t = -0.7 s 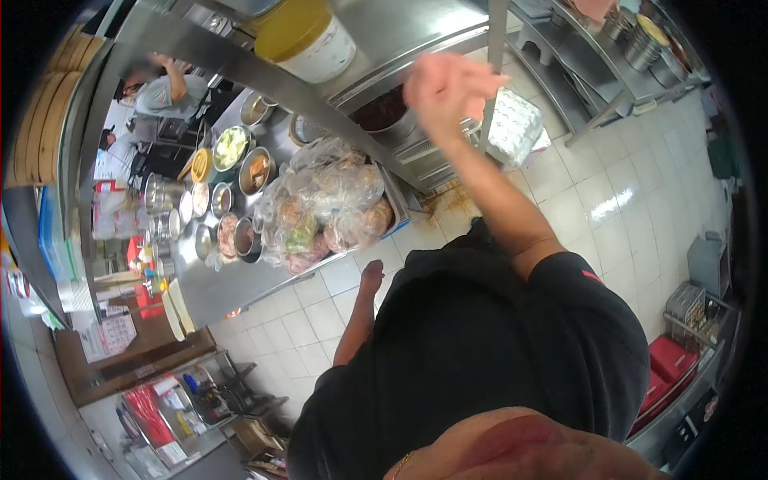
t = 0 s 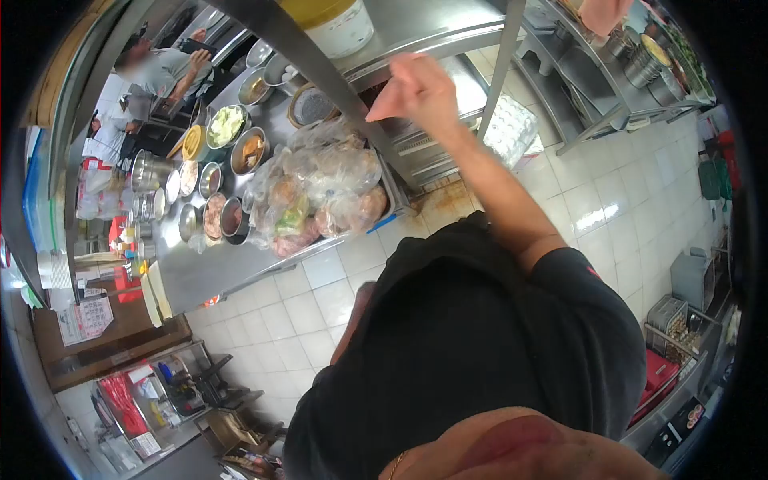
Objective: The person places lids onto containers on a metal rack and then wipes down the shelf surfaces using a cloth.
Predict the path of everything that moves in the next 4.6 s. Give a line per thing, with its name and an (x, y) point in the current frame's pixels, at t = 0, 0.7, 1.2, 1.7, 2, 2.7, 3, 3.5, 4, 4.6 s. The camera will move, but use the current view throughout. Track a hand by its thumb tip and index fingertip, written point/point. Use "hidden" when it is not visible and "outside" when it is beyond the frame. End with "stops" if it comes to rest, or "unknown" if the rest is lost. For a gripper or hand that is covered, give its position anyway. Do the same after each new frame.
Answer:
pink cloth: (396, 91) (416, 116) (390, 86) (366, 92) (406, 141) (419, 148) (420, 159) (432, 155) (464, 145) (441, 119)
left hand: (374, 286)/(374, 287) (373, 281)/(373, 278) (375, 283)/(372, 275) (375, 282)/(373, 277) (374, 298)/(371, 294) (364, 265)/(367, 268) (366, 277)/(364, 275) (366, 286)/(363, 287) (367, 287)/(365, 287) (377, 280)/(375, 280)
right hand: (406, 72)/(402, 61) (416, 70)/(416, 60) (378, 84)/(376, 74) (350, 115)/(336, 103) (397, 161)/(391, 153) (417, 136)/(416, 141) (438, 130)/(434, 134) (455, 122)/(450, 126) (480, 119)/(473, 123) (432, 94)/(438, 80)

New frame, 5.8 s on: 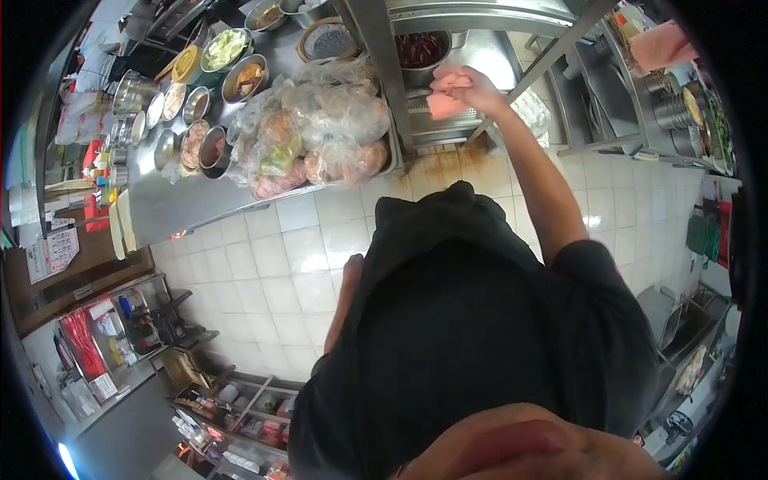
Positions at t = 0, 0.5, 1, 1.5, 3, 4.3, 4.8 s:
pink cloth: (446, 92) (438, 102) (404, 114) (388, 96) (661, 76) (558, 114) (516, 306)
left hand: (363, 262)/(360, 262) (345, 235)/(342, 230) (354, 265)/(351, 264) (353, 251)/(352, 249) (361, 239)/(356, 239) (366, 212)/(363, 210) (366, 239)/(365, 236)
right hand: (452, 89)/(447, 76) (442, 104)/(443, 90) (417, 105)/(419, 83) (395, 103)/(394, 84) (683, 86)/(680, 76) (570, 113)/(569, 103) (534, 303)/(530, 303)

